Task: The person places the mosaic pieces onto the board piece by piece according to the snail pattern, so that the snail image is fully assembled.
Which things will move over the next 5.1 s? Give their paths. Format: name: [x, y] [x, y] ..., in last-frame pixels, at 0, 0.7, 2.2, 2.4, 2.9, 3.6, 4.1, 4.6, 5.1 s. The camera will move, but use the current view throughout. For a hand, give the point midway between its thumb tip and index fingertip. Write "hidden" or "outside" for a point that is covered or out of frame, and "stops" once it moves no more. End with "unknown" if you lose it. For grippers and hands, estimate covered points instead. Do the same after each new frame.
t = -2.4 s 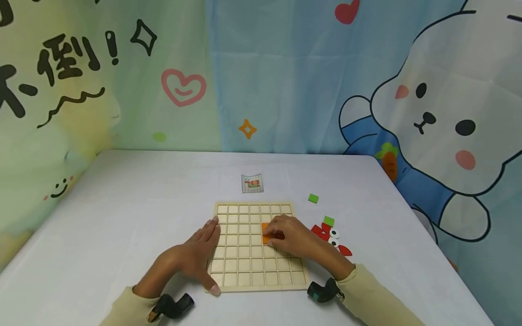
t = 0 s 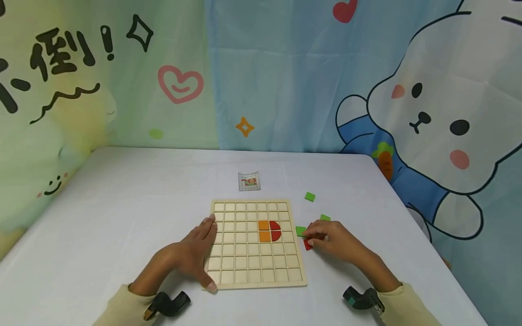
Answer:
red quarter-circle tile: [308, 244] [309, 245] [310, 233] [309, 230] [303, 229] [292, 231] [277, 227] [267, 227] [253, 224]
right hand: [310, 237] [309, 244] [307, 233] [307, 230] [305, 226] [297, 226] [284, 225] [273, 222] [259, 220]

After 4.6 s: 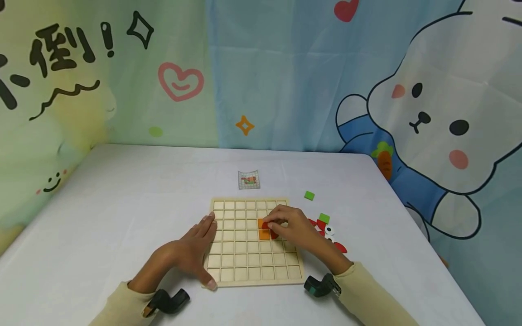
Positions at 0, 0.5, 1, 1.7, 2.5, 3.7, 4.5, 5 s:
red quarter-circle tile: [266, 225] [252, 222] stops
right hand: [272, 220] [258, 218] [258, 220] [260, 219] [261, 218] [293, 206] [321, 217] [322, 221]

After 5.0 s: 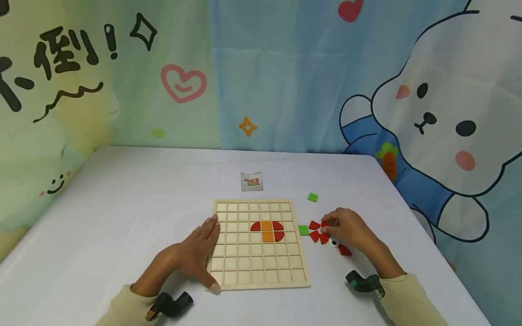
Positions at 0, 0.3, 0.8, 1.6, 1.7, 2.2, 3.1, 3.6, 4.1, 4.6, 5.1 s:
red quarter-circle tile: [325, 225] [324, 223] [321, 222] [297, 223] [295, 222] [277, 226] [258, 235] stops
right hand: [326, 223] [325, 222] [323, 218] [301, 217] [299, 217] [283, 221] [262, 229] [260, 232] [261, 233] [264, 227] [277, 225]

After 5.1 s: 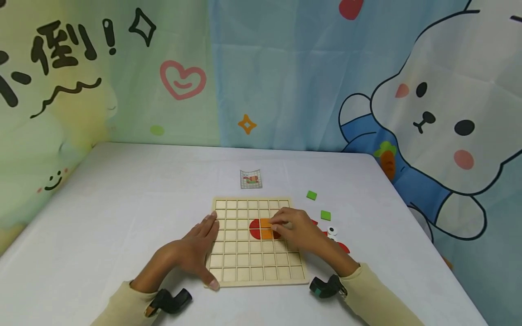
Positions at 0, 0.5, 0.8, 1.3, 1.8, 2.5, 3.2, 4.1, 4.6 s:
green square tile: [303, 228] [303, 228] [303, 228] [302, 227] [302, 226] [297, 229] [287, 233] [276, 240] [269, 245]
right hand: [276, 223] [293, 224] [302, 223] [304, 224] [305, 224] [299, 226] [290, 230] [279, 238] [272, 243]

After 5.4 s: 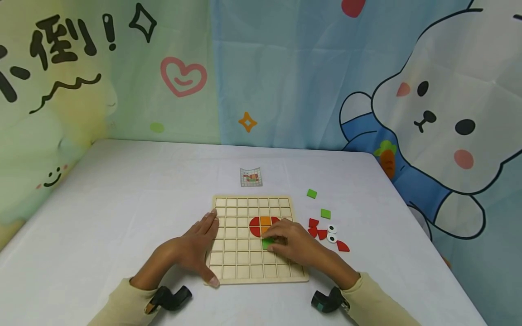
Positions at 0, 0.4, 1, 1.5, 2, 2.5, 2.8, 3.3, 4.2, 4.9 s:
red quarter-circle tile: [313, 223] [313, 223] [313, 223] [313, 223] [313, 221] [311, 222] [310, 222] [305, 226] [283, 243] [280, 244]
right hand: [271, 240] [278, 234] [295, 227] [312, 215] [316, 220] [312, 221] [309, 221] [307, 221] [286, 239] [283, 230]

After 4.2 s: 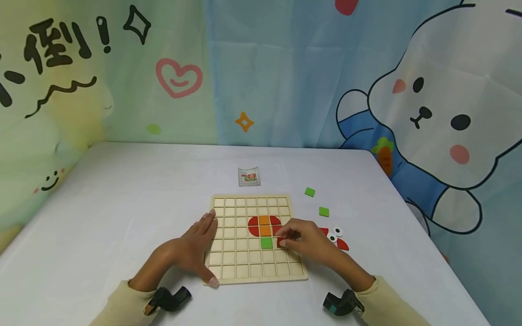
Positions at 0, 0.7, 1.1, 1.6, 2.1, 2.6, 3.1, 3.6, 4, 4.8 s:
green square tile: [324, 212] [324, 212] [324, 212] [324, 212] [324, 212] [323, 211] [323, 210] [323, 212] [320, 212] [294, 219]
right hand: [284, 237] [282, 229] [285, 225] [284, 226] [292, 223] [312, 214] [322, 210] [327, 211] [323, 210] [298, 218]

